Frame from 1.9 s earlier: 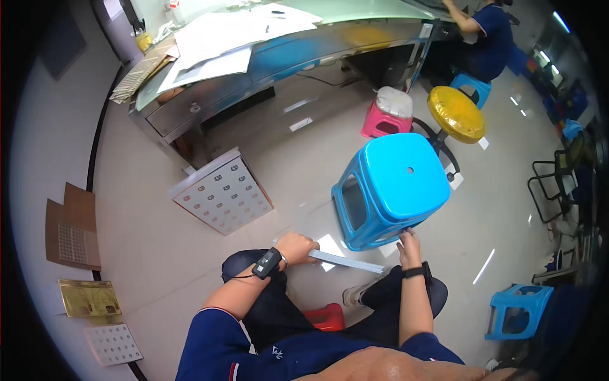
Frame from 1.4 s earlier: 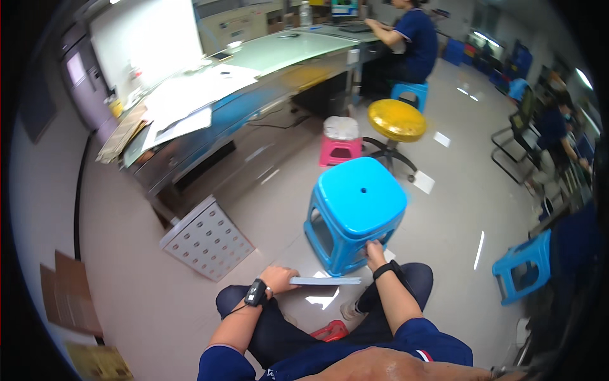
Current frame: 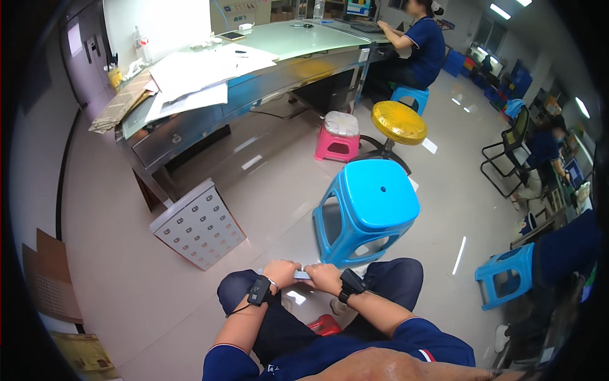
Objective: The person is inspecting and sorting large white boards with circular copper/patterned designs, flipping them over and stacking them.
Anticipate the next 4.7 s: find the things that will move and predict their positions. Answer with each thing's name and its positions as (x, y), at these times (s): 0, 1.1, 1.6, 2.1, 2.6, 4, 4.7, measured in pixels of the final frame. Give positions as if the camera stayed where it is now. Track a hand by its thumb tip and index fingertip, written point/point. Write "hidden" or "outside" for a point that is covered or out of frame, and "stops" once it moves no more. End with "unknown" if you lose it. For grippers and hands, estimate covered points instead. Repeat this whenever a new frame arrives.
stack of white copper-patterned boards: (299, 275) (303, 269) (327, 263) (343, 280) (346, 290) (383, 202) (378, 208)
left hand: (299, 279)/(297, 270) (339, 268)/(336, 266) (343, 293)/(343, 289) (308, 289)/(311, 289) (311, 271)/(316, 271) (320, 168)/(313, 189) (326, 217)/(335, 226)
right hand: (302, 280)/(310, 273) (342, 271)/(346, 264) (361, 272)/(360, 261) (378, 282)/(372, 267) (384, 293)/(376, 277) (431, 195)/(425, 206) (434, 205)/(427, 213)

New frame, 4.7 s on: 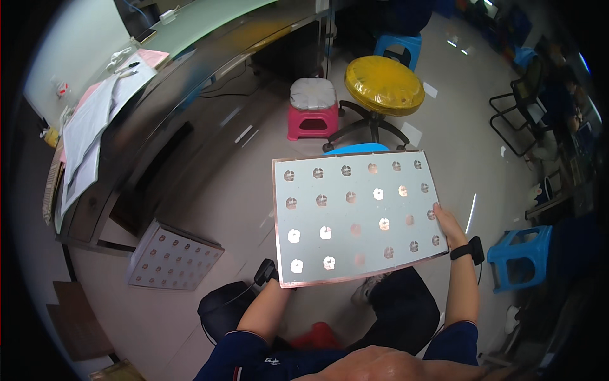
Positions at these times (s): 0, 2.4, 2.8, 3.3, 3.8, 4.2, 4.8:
stack of white copper-patterned boards: (357, 217) (321, 270) stops
stack of white copper-patterned boards: (175, 259) (179, 241) (176, 247) (182, 273) (191, 290) (204, 295) (208, 299)
left hand: (295, 229)/(309, 235) (140, 261)/(143, 268) (140, 268)/(141, 276) (158, 293)/(156, 293) (168, 312)/(164, 307) (230, 289)/(230, 285) (261, 284)/(261, 282)
right hand: (435, 203)/(425, 209) (367, 180)/(357, 153) (196, 257)/(182, 243) (191, 281)/(172, 265) (197, 287)/(191, 281) (194, 307)/(194, 301) (196, 312)/(196, 310)

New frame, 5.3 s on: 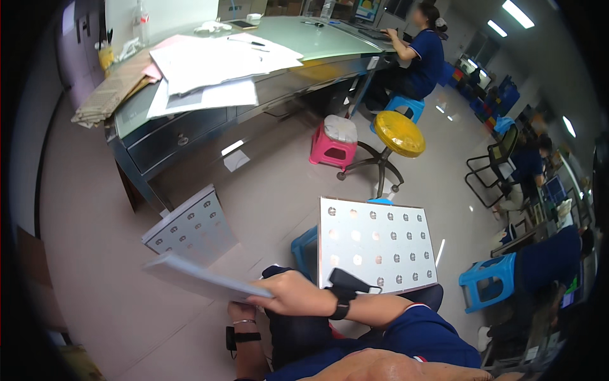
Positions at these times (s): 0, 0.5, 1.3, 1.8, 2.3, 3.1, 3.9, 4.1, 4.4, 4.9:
stack of white copper-patterned boards: (209, 280) (335, 244) (371, 233) stops
stack of white copper-patterned boards: (192, 229) (192, 229) (192, 229) (192, 229) (197, 231) (201, 225) (216, 265) (220, 270) (225, 274) (224, 282)
left hand: (232, 289)/(239, 282) (280, 292)/(281, 280) (360, 299)/(364, 309) (235, 268)/(246, 265) (142, 242)/(145, 243) (151, 234)/(149, 236) (182, 282)/(183, 279) (182, 310)/(176, 297) (251, 280)/(254, 277) (265, 266)/(268, 262)
right hand: (256, 300)/(249, 288) (413, 260)/(399, 257) (436, 245)/(434, 248) (462, 212)/(458, 207) (346, 145)/(339, 140) (227, 223)/(220, 217) (234, 253)/(231, 247) (239, 261)/(235, 256) (226, 280)/(230, 272) (226, 281)/(230, 272)

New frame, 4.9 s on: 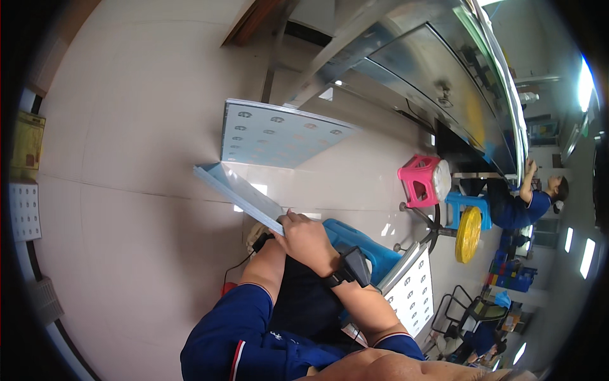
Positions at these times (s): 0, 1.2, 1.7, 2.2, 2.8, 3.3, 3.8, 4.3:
stack of white copper-patterned boards: (243, 195) (388, 281) (390, 307) (396, 304) stops
thin stack of white copper-patterned boards: (281, 135) (281, 135) (281, 135) (281, 135) (277, 142) (290, 172) (250, 188) (179, 226)
left hand: (289, 214)/(294, 213) (297, 322)/(310, 296) (376, 333)/(375, 316) (369, 346)/(355, 347) (258, 103)/(255, 85) (259, 176)/(249, 162) (229, 188)/(210, 183) (140, 224)/(137, 229)
right hand: (276, 232)/(287, 224) (410, 364)/(403, 352) (405, 353)/(396, 347) (428, 357)/(420, 356) (434, 350)/(430, 347) (417, 352)/(415, 348) (402, 365)/(400, 360) (392, 361)/(391, 354)

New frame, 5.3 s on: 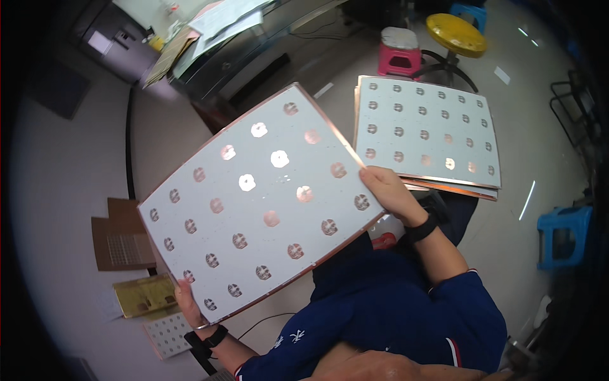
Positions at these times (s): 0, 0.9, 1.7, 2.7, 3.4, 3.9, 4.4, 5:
thin stack of white copper-patterned boards: (257, 200) (392, 184) (384, 178) (369, 219) (340, 188) (345, 217) (345, 223) (395, 204)
left hand: (176, 280)/(190, 269) (293, 174)/(291, 190) (285, 183)/(278, 191) (251, 210)/(259, 219) (266, 227)/(282, 213) (267, 228)/(282, 216) (263, 237)/(279, 226) (293, 276)/(305, 241)
right hand: (360, 171)/(355, 185) (510, 233)/(502, 243) (443, 229)/(452, 208) (494, 261)/(484, 246) (476, 274)/(466, 252) (437, 269)/(427, 255) (428, 280)/(419, 262) (462, 283)/(466, 256)

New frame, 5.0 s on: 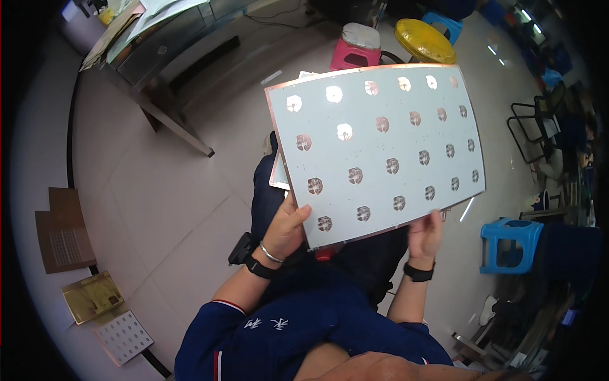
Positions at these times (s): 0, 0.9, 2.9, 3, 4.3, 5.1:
thin stack of white copper-patterned boards: (383, 150) (365, 165) (372, 148) (372, 154) (367, 172) (401, 150)
left hand: (310, 209)/(312, 181) (265, 191)/(271, 178) (318, 200)/(317, 176) (310, 197)/(311, 176) (291, 192)/(297, 181) (326, 211)/(324, 182)
right hand: (435, 213)/(433, 195) (465, 217)/(456, 208) (452, 221)/(443, 204) (463, 220)/(452, 202) (438, 213)/(422, 206) (460, 208)/(453, 193)

